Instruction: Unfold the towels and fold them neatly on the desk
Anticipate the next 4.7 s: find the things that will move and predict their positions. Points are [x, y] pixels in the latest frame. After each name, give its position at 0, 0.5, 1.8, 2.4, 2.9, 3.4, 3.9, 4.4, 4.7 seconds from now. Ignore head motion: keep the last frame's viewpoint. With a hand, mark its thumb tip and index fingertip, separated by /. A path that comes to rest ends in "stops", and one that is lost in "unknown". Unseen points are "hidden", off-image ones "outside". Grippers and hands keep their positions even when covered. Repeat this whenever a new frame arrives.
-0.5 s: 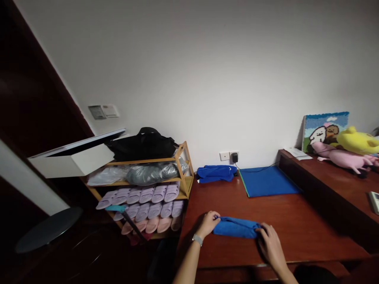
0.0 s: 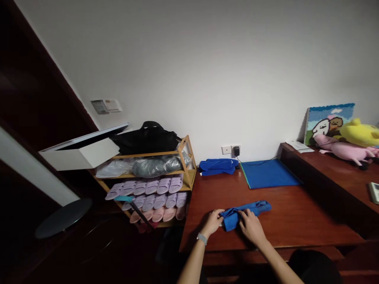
blue microfiber towel: [243, 212] [250, 212] [260, 215] [260, 220] [260, 224] [254, 187] [248, 214] [248, 215] [247, 206]
left hand: [225, 218]/[225, 213] [235, 216]/[235, 216] [169, 207]/[166, 209] unknown
right hand: [243, 220]/[239, 212] [237, 217]/[236, 213] [339, 199]/[339, 199] unknown

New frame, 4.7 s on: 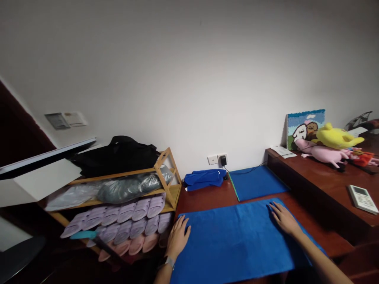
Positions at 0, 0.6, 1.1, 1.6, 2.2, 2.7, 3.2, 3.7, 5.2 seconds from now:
right hand: [272, 213]/[269, 206] [273, 208]/[273, 200] [231, 216]/[230, 206] [273, 206]/[274, 198] [252, 209]/[252, 200] [260, 211]/[261, 202] [275, 205]/[277, 198] [224, 236]/[221, 221] [291, 230]/[290, 221]

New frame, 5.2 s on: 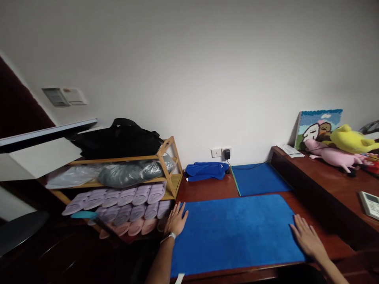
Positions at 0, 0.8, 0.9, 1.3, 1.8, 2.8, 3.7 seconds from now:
right hand: [290, 228]/[289, 219] [237, 209]/[238, 199] [249, 207]/[250, 198] [279, 203]/[281, 197] [241, 209]/[241, 199] [226, 214]/[225, 203] [281, 204]/[281, 197]

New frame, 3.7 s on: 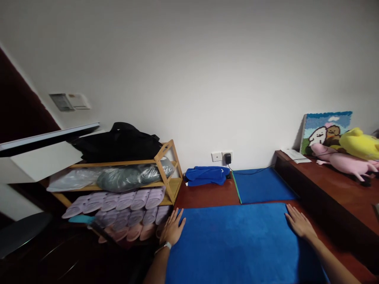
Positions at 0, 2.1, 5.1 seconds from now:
blue microfiber towel: [239, 243] [236, 247] [190, 253]
left hand: [184, 218]/[182, 209] [308, 269]/[304, 261] unknown
right hand: [286, 213]/[287, 206] [279, 200]/[279, 200] [174, 215]/[173, 216]

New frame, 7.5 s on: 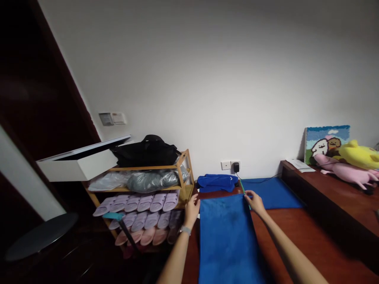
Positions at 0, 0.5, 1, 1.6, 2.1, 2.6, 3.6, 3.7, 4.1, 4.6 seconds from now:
blue microfiber towel: [228, 237] [230, 242] [225, 246] [229, 248] [227, 245] stops
left hand: [202, 199]/[203, 198] [220, 237]/[221, 225] [227, 249]/[227, 235] [240, 260]/[239, 240] [243, 233]/[242, 222] [212, 225]/[207, 215] [224, 224]/[219, 215] [215, 223]/[210, 214] [210, 222]/[206, 213] [241, 230]/[238, 219]
right hand: [244, 195]/[243, 196] [236, 248]/[237, 234] [247, 238]/[248, 227] [245, 227]/[246, 217] [246, 226]/[247, 216] [246, 226]/[248, 216] [246, 224]/[248, 214] stops

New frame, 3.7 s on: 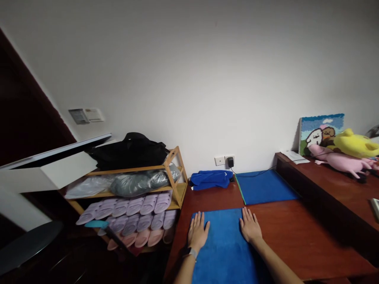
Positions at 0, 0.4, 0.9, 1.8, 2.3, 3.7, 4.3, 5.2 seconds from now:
left hand: [209, 222]/[204, 213] [204, 221]/[200, 212] [236, 227]/[233, 216] [212, 227]/[208, 214] [215, 247]/[210, 231] [229, 262]/[227, 241] [199, 267]/[196, 246] [241, 219]/[238, 210]
right hand: [241, 219]/[243, 209] [239, 218]/[241, 208] [240, 219]/[241, 208] [243, 237]/[244, 224] [242, 237]/[243, 223] [246, 256]/[246, 240] [245, 249]/[246, 235] [238, 220]/[237, 209]

